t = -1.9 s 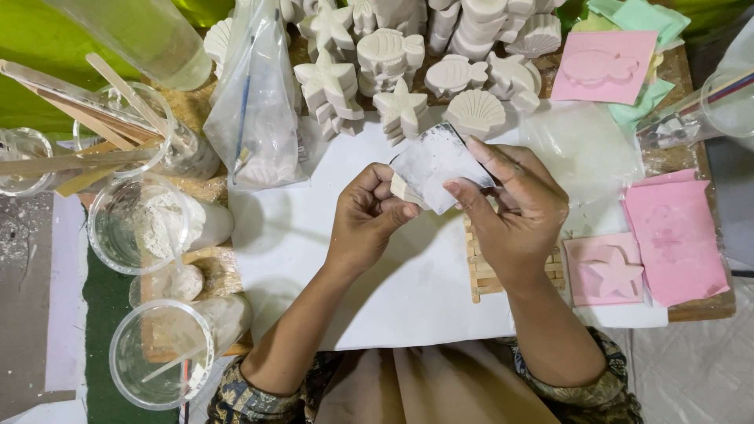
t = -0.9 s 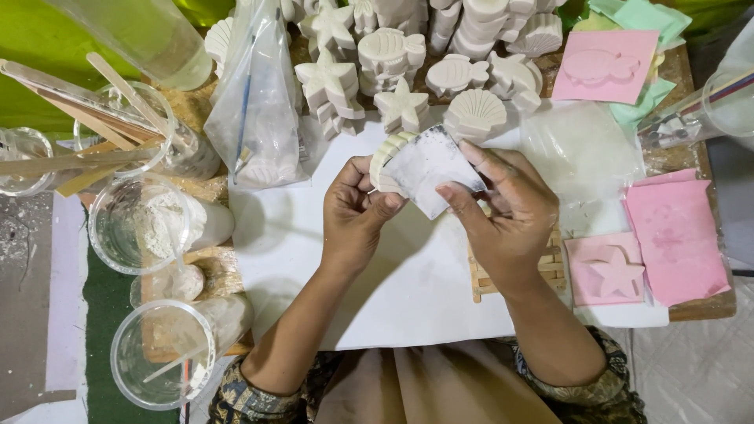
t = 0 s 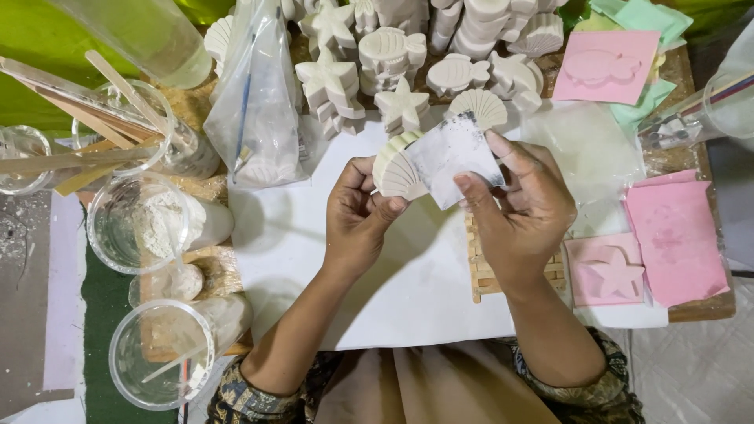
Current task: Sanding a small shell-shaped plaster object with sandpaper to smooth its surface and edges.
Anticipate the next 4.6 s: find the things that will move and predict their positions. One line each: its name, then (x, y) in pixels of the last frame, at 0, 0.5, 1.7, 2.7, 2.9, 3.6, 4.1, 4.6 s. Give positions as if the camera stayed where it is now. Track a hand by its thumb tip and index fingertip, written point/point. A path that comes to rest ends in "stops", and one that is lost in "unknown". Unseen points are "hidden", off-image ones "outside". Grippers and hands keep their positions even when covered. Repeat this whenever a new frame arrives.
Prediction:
shell-shaped plaster piece: (399, 167) (399, 172) (406, 176) (407, 164) (412, 168) (416, 167) (398, 167) (407, 180)
folded sandpaper piece: (451, 160) (440, 169) (459, 161) (474, 129) (454, 138) (438, 147) (480, 163) (472, 154)
left hand: (402, 199)/(392, 168) (409, 202)/(401, 171) (410, 204)/(401, 174) (386, 198)/(386, 160) (390, 192)/(390, 161) (382, 185)/(401, 140) (373, 190)/(389, 143) (369, 185)/(401, 160)
right hand: (459, 173)/(493, 137) (450, 181)/(478, 144) (464, 173)/(498, 139) (498, 150)/(481, 131) (452, 191)/(451, 152) (429, 181)/(449, 165) (500, 171)/(580, 145) (481, 158)/(505, 159)

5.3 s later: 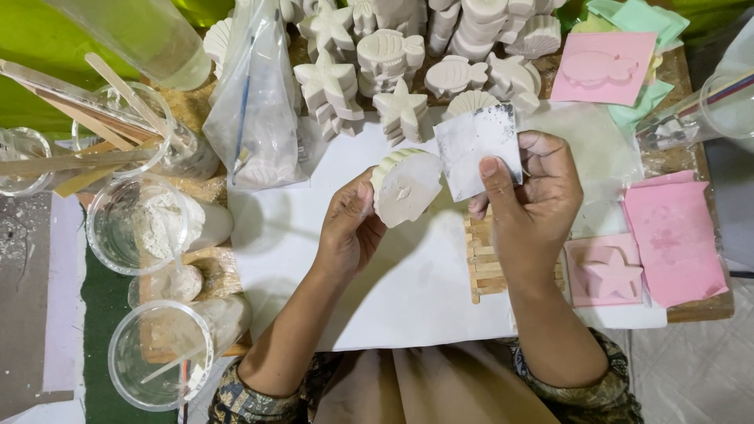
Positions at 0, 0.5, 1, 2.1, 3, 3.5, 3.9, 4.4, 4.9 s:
shell-shaped plaster piece: (406, 187) (408, 190) (412, 199) (406, 206) (408, 164) (395, 170) (392, 181) (405, 189) (413, 197)
folded sandpaper piece: (478, 151) (469, 162) (459, 168) (429, 186) (416, 195) (422, 190) (450, 173) (473, 162) (471, 165)
left hand: (367, 185)/(406, 171) (371, 185)/(408, 185) (385, 191)/(416, 180) (383, 189)/(413, 187) (374, 186)/(399, 165) (360, 174)/(400, 157) (355, 174)/(397, 158) (363, 182)/(400, 167) (380, 191)/(414, 182)
right hand: (488, 155)/(507, 148) (476, 166)/(500, 160) (469, 176)/(490, 160) (449, 190)/(458, 179) (435, 195)/(439, 186) (443, 192)/(448, 182) (469, 179)/(474, 169) (488, 168)/(494, 162) (485, 170)/(490, 163)

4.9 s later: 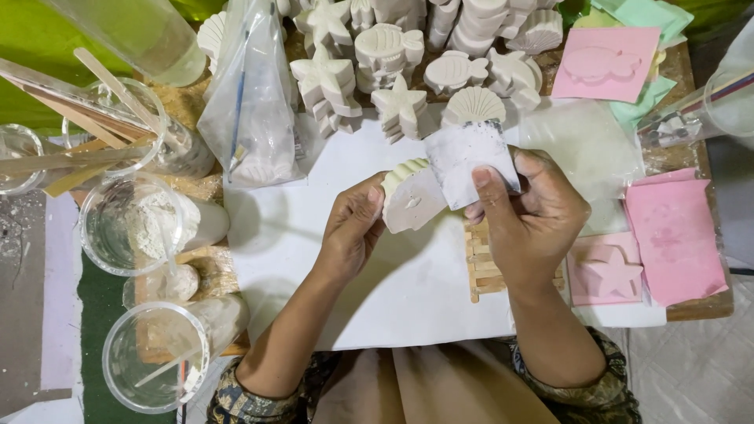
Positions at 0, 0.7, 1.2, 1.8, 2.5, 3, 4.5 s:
shell-shaped plaster piece: (412, 196) (408, 205) (403, 202) (396, 188) (401, 175) (412, 175) (429, 179)
folded sandpaper piece: (471, 164) (421, 197) (429, 193) (455, 171) (490, 232) hidden hidden
left hand: (379, 190)/(413, 180) (381, 190)/(413, 191) (376, 184)/(413, 176) (360, 179)/(398, 158) (372, 191)/(389, 156) (402, 204)/(393, 155) (402, 198)/(390, 158)
right hand: (486, 170)/(491, 162) (443, 195)/(450, 188) (449, 192)/(458, 187) (478, 174)/(483, 167) (516, 209)/(520, 187) (423, 209)/(434, 202) (431, 205)/(448, 167)

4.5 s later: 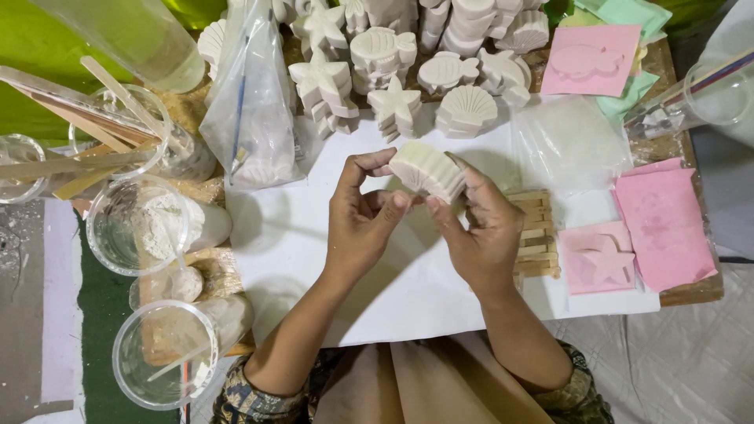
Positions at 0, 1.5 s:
shell-shaped plaster piece: (426, 173) (461, 219)
left hand: (401, 191)/(389, 155) (446, 246)/(451, 193)
right hand: (430, 198)/(444, 160) (442, 233)/(510, 171)

